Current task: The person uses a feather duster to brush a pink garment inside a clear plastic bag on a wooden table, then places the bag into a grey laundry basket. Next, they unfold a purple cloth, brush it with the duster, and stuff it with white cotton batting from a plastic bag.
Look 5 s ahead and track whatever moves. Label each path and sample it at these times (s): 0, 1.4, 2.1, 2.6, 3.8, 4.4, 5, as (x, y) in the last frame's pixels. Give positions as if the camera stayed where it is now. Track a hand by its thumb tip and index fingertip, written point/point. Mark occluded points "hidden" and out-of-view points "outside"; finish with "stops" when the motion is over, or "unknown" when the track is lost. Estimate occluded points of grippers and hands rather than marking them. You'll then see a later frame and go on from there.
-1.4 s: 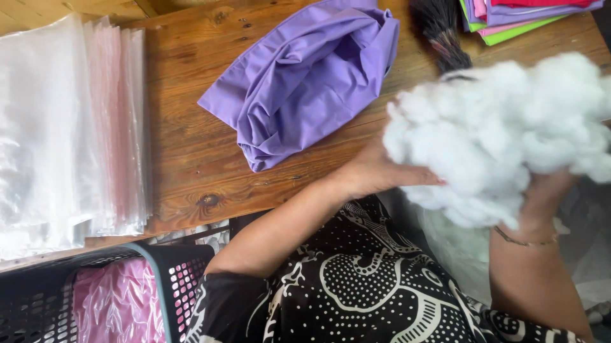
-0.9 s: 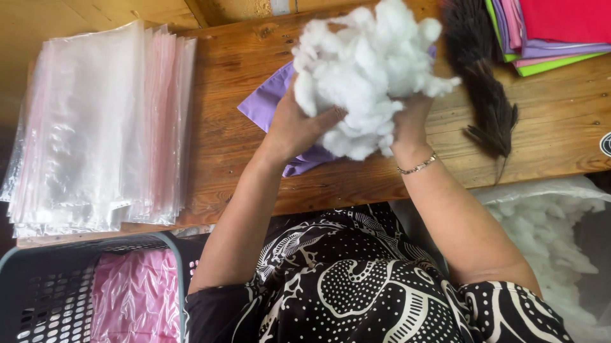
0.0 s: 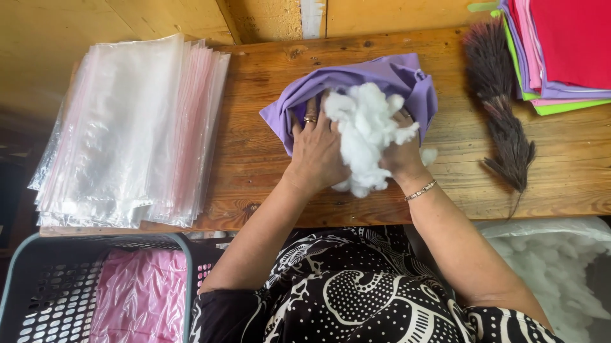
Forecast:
purple cloth pillow cover: (351, 91) (345, 91) (339, 90) (348, 95) (350, 89) (355, 96) (353, 96)
bunch of white cotton batting: (368, 133) (365, 131) (375, 123) (373, 118) (393, 107) (386, 99) (386, 108)
left hand: (346, 170)/(335, 119) (355, 131)/(357, 131) (343, 128)/(345, 125) (336, 126)/(337, 126) (371, 144)/(362, 127) (364, 141)/(357, 133) (351, 137)/(350, 139)
right hand: (395, 124)/(397, 99) (365, 129)/(366, 124) (399, 105)/(397, 82) (375, 147)/(369, 117) (419, 151)/(443, 89) (375, 146)/(377, 116) (403, 95)/(408, 95)

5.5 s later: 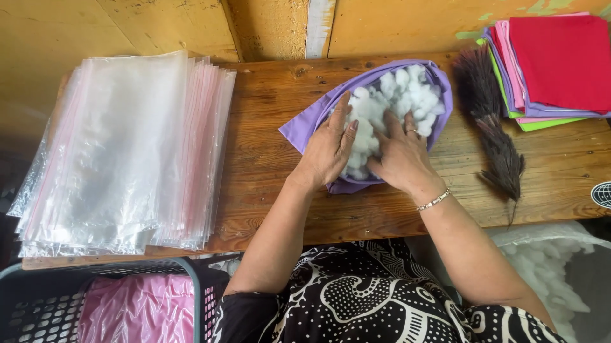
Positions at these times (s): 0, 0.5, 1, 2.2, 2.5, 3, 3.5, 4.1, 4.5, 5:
purple cloth pillow cover: (363, 119) (361, 121) (365, 115) (356, 117) (363, 122) (340, 149) (349, 143) (351, 138) (355, 131) (356, 123)
bunch of white cotton batting: (390, 116) (385, 121) (408, 113) (395, 123) (393, 145) (377, 154) (364, 194) (368, 161) (363, 186) (361, 179)
left hand: (353, 124)/(349, 94) (343, 139)/(327, 124) (365, 132)/(353, 135) (337, 152)/(349, 100) (350, 157)/(373, 115) (374, 131)/(363, 114) (392, 135)/(407, 114) (372, 117)/(383, 96) (387, 129)/(399, 106) (400, 139)/(418, 117)
right hand: (368, 162)/(371, 132) (388, 155)/(387, 116) (365, 158)/(360, 146) (399, 141)/(374, 130) (406, 148)/(419, 113) (369, 172)/(372, 153) (358, 161)/(354, 144) (357, 177)/(353, 132) (367, 144)/(371, 118) (354, 168)/(354, 138)

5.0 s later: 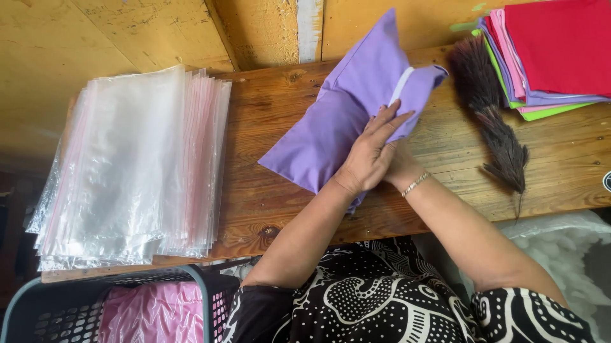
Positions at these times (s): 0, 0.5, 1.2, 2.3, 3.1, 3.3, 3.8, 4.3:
purple cloth pillow cover: (353, 122) (337, 140) (332, 129) (338, 119) (360, 107) (355, 120) (358, 116) (342, 129)
bunch of white cotton batting: (363, 178) (361, 171) (355, 172) (386, 129) (398, 135) (394, 141) (417, 116) (381, 162)
left hand: (397, 137)/(414, 114) (348, 113)/(350, 88) (345, 105)/(337, 85) (349, 106)/(339, 81) (350, 106)/(338, 86) (349, 104)/(342, 83) (368, 123)/(361, 98) (337, 154)/(342, 121)
right hand: (355, 167)/(354, 138) (345, 191)/(349, 173) (351, 147)/(352, 115) (326, 163)/(323, 153) (346, 176)/(346, 170) (342, 180)/(341, 179) (382, 156)/(383, 146) (404, 149)/(423, 79)

